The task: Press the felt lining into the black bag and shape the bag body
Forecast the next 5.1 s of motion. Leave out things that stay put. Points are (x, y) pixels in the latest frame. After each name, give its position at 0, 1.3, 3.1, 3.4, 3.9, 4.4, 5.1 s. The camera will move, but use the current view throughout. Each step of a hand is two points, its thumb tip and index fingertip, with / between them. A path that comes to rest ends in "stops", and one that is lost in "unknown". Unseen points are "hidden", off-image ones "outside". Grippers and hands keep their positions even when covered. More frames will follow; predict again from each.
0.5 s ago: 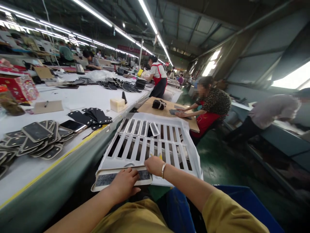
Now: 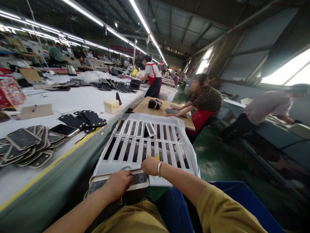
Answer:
left hand: (132, 180)/(133, 182) (133, 172)/(136, 174) (134, 176)/(136, 176) (136, 178)/(136, 175) (137, 177)/(137, 173) (119, 171)/(125, 170) (118, 174)/(123, 175)
right hand: (144, 168)/(146, 170) (144, 171)/(142, 171) (144, 176)/(142, 173) (143, 177)/(143, 176) (140, 169)/(142, 173) (138, 169)/(138, 171) (131, 172)/(129, 173)

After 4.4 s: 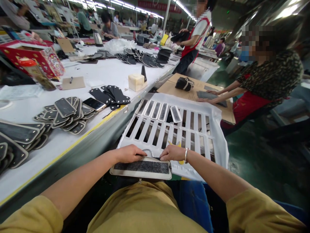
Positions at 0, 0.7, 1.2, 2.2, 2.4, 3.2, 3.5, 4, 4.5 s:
left hand: (142, 158)/(147, 157) (140, 160)/(144, 161) (131, 156)/(137, 156) (120, 156)/(127, 154) (118, 157)/(126, 155) (116, 157)/(125, 157) (119, 158)/(125, 158) (154, 180)/(157, 178) (156, 177)/(157, 177)
right hand: (161, 160)/(160, 160) (153, 161)/(150, 160) (149, 159)/(146, 158) (136, 157)/(133, 157) (133, 156)/(131, 158) (120, 156)/(121, 160) (146, 157)/(141, 155) (167, 181)/(165, 176) (168, 179)/(168, 182)

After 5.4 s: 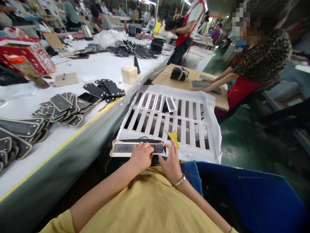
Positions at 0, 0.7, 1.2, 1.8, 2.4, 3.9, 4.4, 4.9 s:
left hand: (151, 155)/(151, 156) (133, 157)/(133, 157) (134, 152)/(134, 155) (117, 154)/(118, 155) (109, 155)/(111, 151) (150, 150)/(157, 143) unknown
right hand: (163, 156)/(164, 147) (150, 169)/(148, 157) (139, 166)/(140, 152) (132, 165)/(133, 150) (119, 163)/(119, 148) (180, 142)/(178, 137) (178, 139)/(177, 137) (178, 138)/(177, 136)

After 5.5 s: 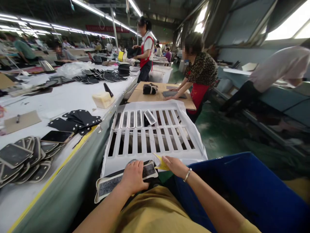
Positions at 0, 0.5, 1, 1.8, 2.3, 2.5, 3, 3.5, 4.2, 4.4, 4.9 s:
black bag with grey felt panel and cream trim: (126, 181) (125, 179) (125, 172) (125, 174) (125, 179) (125, 180) (125, 179) (125, 178) (126, 179) (126, 180) (125, 173)
yellow forked plastic shaping tool: (164, 164) (160, 160) (157, 158) (155, 156) (155, 157) (156, 157) (155, 157) (156, 157) (156, 159) (157, 159) (157, 165)
left hand: (148, 182)/(143, 165) (146, 180)/(150, 162) (143, 148)/(154, 161) (141, 150)/(148, 168) (145, 154)/(147, 168) (145, 154)/(147, 168) (145, 155)/(146, 169) (145, 155)/(145, 170) (145, 155)/(143, 171) (145, 155)/(145, 170) (144, 155)/(152, 159)
right hand: (163, 158)/(164, 165) (153, 152)/(159, 158) (149, 150)/(155, 156) (146, 151)/(153, 155) (147, 151)/(153, 156) (148, 151)/(153, 156) (147, 151)/(153, 156) (147, 151)/(153, 156) (148, 152)/(153, 158) (148, 153)/(153, 159) (147, 157)/(152, 162)

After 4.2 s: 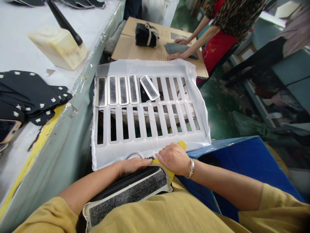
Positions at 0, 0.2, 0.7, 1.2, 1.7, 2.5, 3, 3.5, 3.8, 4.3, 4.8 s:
black bag with grey felt panel and cream trim: (128, 196) (128, 196) (127, 199) (129, 199) (134, 202) (132, 204) (132, 206) (129, 208) (129, 206) (128, 208) (127, 205)
yellow forked plastic shaping tool: (169, 163) (169, 163) (169, 172) (183, 180) (178, 174) (195, 213) (185, 199) (183, 197) (179, 195) (177, 193) (172, 189)
left hand: (152, 158)/(148, 173) (152, 160)/(150, 170) (154, 167)/(162, 164) (159, 184)/(160, 162) (165, 176)/(164, 167) (166, 190)/(162, 166) (162, 187)/(167, 167) (155, 190)/(170, 173) (155, 186)/(169, 171) (172, 213)/(170, 175) (167, 199)/(167, 171)
right hand: (156, 154)/(162, 158) (156, 156)/(162, 160) (156, 162)/(162, 165) (172, 169)/(177, 171) (164, 166)/(168, 166) (196, 220)/(194, 211) (183, 206)/(183, 193) (182, 202)/(178, 191) (176, 199)/(173, 189) (174, 198)/(172, 189) (171, 194)/(168, 184)

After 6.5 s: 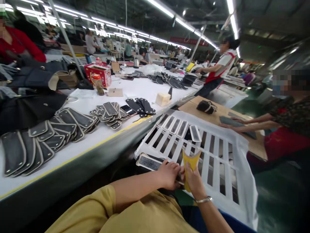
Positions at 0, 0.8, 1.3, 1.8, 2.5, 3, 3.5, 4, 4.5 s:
yellow forked plastic shaping tool: (190, 166) (156, 153) (148, 150) (146, 151) (155, 158) (171, 166) (154, 184) (147, 180) (129, 176)
left hand: (180, 185)/(181, 168) (134, 149)/(142, 151) (129, 149)/(143, 151) (134, 155)/(139, 154) (141, 154)/(144, 152) (143, 151)/(146, 152) (131, 153)/(137, 152) (128, 150)/(142, 149) (128, 150)/(142, 149)
right hand: (185, 161)/(181, 167) (150, 147)/(154, 150) (140, 146)/(147, 149) (137, 149)/(142, 150) (145, 152)/(151, 156) (166, 161)/(169, 165) (151, 179)/(153, 179) (144, 171)/(142, 180) (130, 168)/(127, 176)

